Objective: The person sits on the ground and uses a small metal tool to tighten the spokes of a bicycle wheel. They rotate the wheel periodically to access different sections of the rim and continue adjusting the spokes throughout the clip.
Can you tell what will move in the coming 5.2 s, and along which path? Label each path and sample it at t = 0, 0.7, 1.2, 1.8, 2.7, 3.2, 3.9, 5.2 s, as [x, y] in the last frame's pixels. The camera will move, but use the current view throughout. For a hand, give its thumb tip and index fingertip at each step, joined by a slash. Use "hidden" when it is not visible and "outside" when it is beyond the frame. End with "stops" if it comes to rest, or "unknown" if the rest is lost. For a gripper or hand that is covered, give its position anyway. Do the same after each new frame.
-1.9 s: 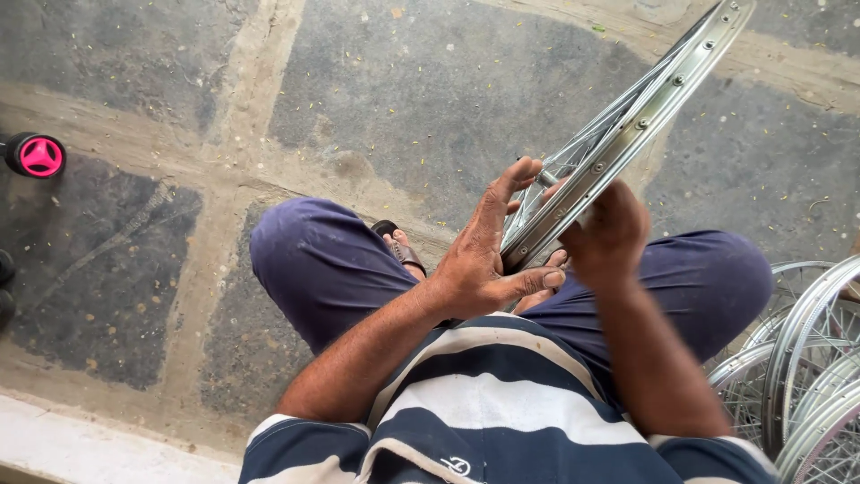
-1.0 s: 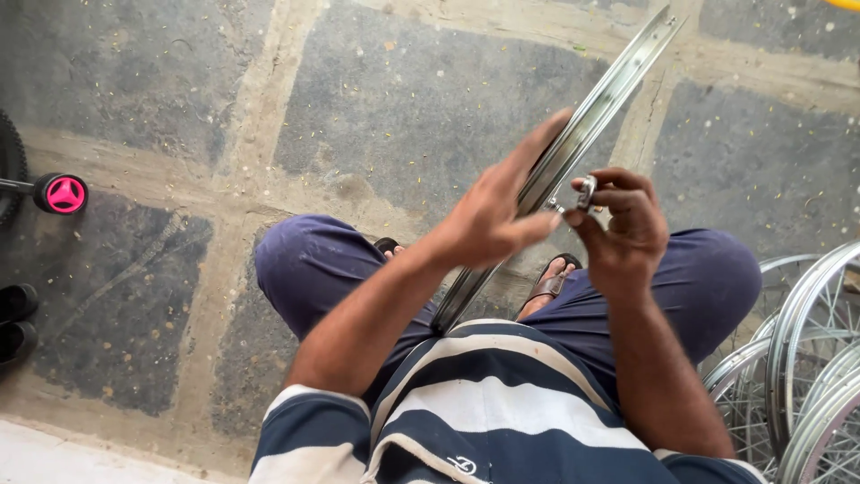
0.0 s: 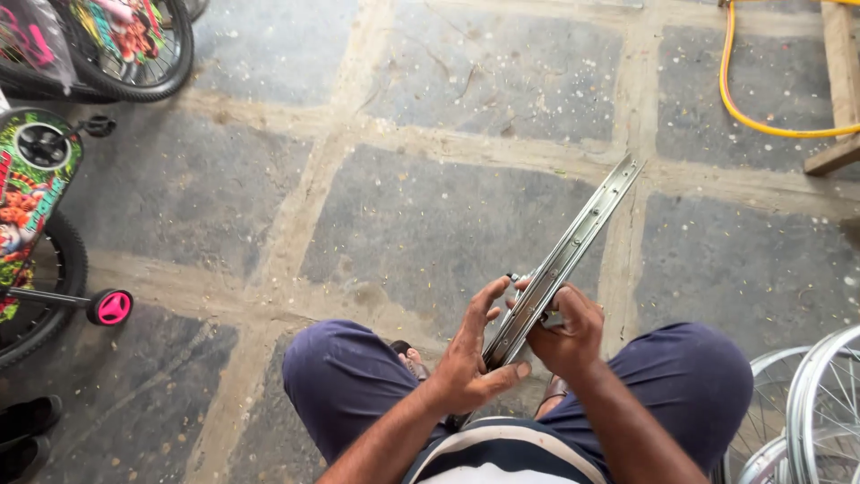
silver spoked bicycle wheel: [558, 266] [569, 255] [566, 252] [570, 254] [558, 254] [555, 247] stops
small metal spoke wrench: [551, 317] hidden hidden [562, 312] [554, 299] [550, 293] [551, 303] hidden
left hand: [524, 369]/[498, 280] [537, 374]/[503, 274] [530, 374]/[499, 276] [535, 371]/[499, 276] [550, 329]/[522, 226] [516, 341]/[507, 258] [531, 356]/[503, 268] [515, 342]/[508, 262]
right hand: [516, 313]/[531, 294] [573, 329]/[533, 305] [542, 338]/[539, 300] [516, 321]/[515, 288] [540, 298]/[526, 286] [542, 302]/[546, 285] [539, 320]/[538, 299] [553, 303]/[549, 288]

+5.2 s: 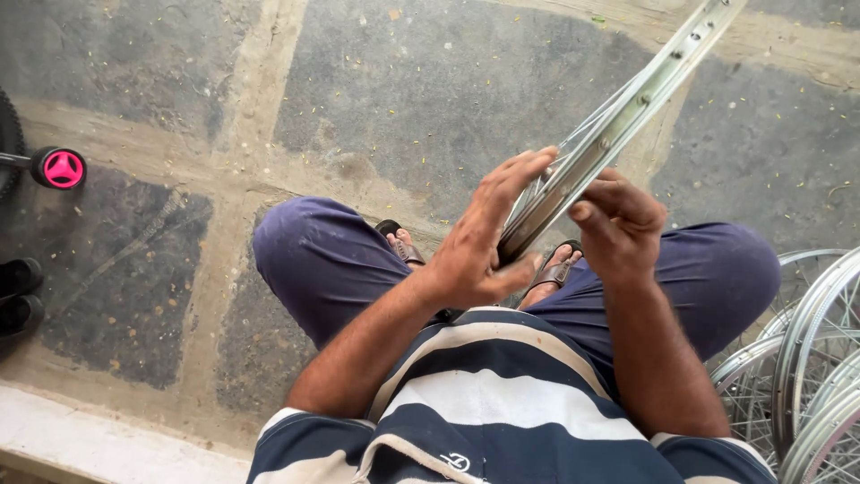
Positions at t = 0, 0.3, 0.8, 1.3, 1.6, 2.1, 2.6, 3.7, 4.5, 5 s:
silver spoked bicycle wheel: [602, 141] [608, 148] [597, 152] [610, 144] [615, 157] [581, 161] [614, 154] [596, 82] [568, 126] [584, 162]
small metal spoke wrench: hidden hidden hidden hidden [592, 232] hidden hidden [742, 138] [682, 138] [611, 139]
left hand: [531, 259]/[535, 163] [531, 272]/[517, 169] [529, 278]/[516, 172] [533, 275]/[515, 174] [543, 278]/[524, 172] [590, 219]/[590, 89] [541, 273]/[534, 181] [498, 95]/[517, 85] [516, 203]/[522, 129] [509, 154]/[522, 131]
right hand: [579, 211]/[577, 193] [565, 230]/[557, 186] [556, 233]/[557, 196] [580, 236]/[547, 204] [540, 200]/[583, 219] [556, 219]/[571, 185] [614, 199]/[586, 174] [754, 149]/[749, 151] [695, 153]/[695, 150] [621, 152]/[624, 144]

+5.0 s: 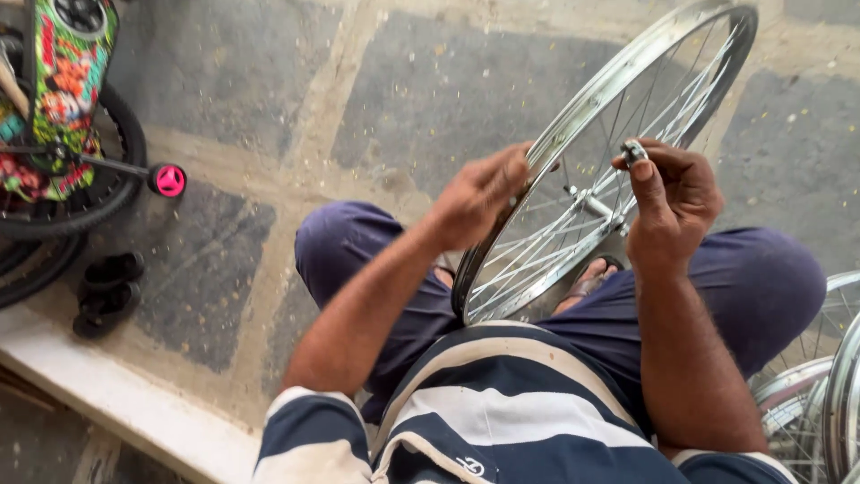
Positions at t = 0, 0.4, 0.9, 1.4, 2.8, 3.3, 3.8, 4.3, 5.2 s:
silver spoked bicycle wheel: [602, 175] [572, 178] [565, 198] [561, 187] [553, 185] [549, 193] [628, 150] [619, 164] [606, 153]
small metal spoke wrench: [633, 153] [582, 214] hidden hidden [536, 267] [581, 244] [634, 218] [591, 244] [593, 239]
left hand: [525, 167]/[543, 147] [537, 130]/[528, 144] [586, 122]/[590, 148] [571, 109]/[579, 130] [546, 132]/[561, 143] [554, 130]/[566, 142] [580, 294]/[565, 207] [552, 280]/[534, 247] [554, 274]/[515, 268]
right hand: [643, 166]/[647, 158] [583, 227]/[591, 210] [543, 238]/[537, 238] [511, 241]/[522, 226] [563, 288]/[532, 250] [533, 277]/[512, 249] [589, 196]/[636, 203] [566, 256]/[600, 244] [538, 195]/[554, 173]

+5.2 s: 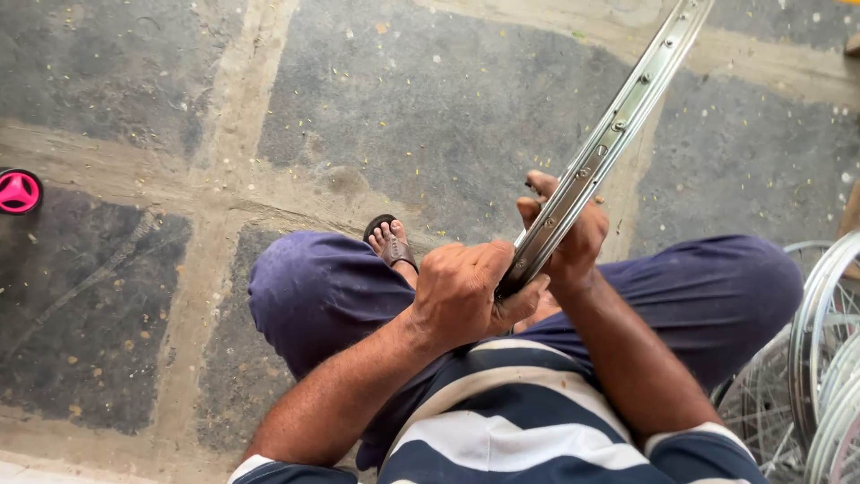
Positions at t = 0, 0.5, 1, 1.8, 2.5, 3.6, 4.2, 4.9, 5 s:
silver spoked bicycle wheel: [598, 159] [593, 157] [592, 163] [596, 164] [586, 166] [582, 164] [550, 165] [574, 174] [579, 168]
small metal spoke wrench: [575, 243] [575, 240] [584, 218] hidden hidden [570, 224] [564, 198] hidden hidden
left hand: [545, 284]/[503, 278] [545, 286]/[502, 279] [547, 283]/[502, 280] [549, 289]/[508, 279] [547, 285]/[504, 283] [548, 285]/[505, 271] [514, 270]/[505, 172] [528, 309]/[491, 205] [524, 307]/[490, 202]
right hand: [519, 197]/[541, 176] [535, 211]/[570, 238] [543, 248]/[547, 196] [557, 259]/[536, 238] [560, 251]/[538, 220] [541, 223]/[559, 215] [577, 225]/[580, 209] [514, 240]/[517, 220] [516, 249]/[517, 223]

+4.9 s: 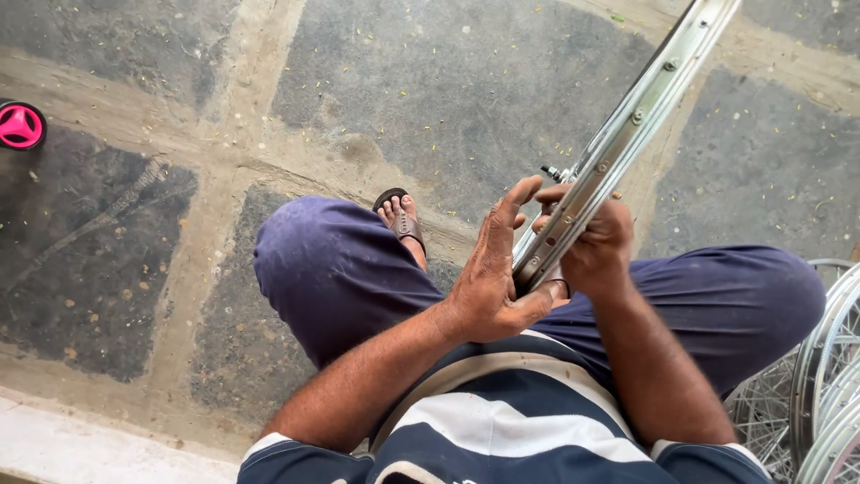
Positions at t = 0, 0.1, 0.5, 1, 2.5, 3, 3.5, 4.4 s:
small metal spoke wrench: hidden hidden hidden hidden [558, 228] [583, 239] [594, 227] hidden
right hand: [539, 222]/[545, 200] [540, 231]/[544, 204] [594, 210]/[569, 202] [555, 244]/[530, 203] [528, 218]/[549, 203] [547, 217]/[577, 219] [551, 214]/[564, 181] [588, 222]/[561, 186]

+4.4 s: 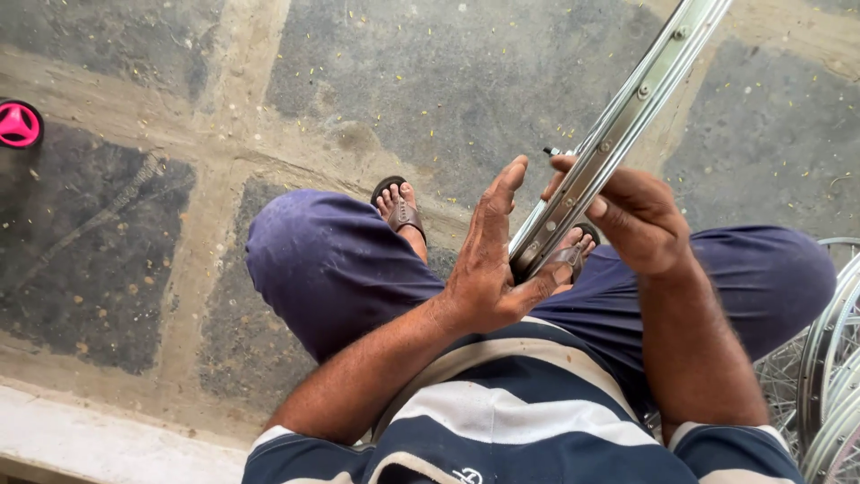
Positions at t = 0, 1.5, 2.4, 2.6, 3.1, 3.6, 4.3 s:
silver spoked bicycle wheel: [611, 137] [614, 121] [607, 154] [612, 157] [609, 152] [629, 151] [627, 156]
small metal spoke wrench: hidden [550, 212] [541, 221] [552, 222] [565, 213] [603, 198] [604, 200]
left hand: [564, 274]/[511, 170] [541, 278]/[489, 178] [442, 282]/[362, 174] [425, 291]/[343, 183] [380, 333]/[298, 231] [355, 375]/[272, 275] [552, 370]/[511, 276]
right hand: [595, 212]/[565, 175] [513, 229]/[503, 187] [505, 207]/[509, 204] [507, 203]/[510, 198] [519, 195]/[516, 189] [552, 175]/[554, 168] [550, 181]/[552, 173]

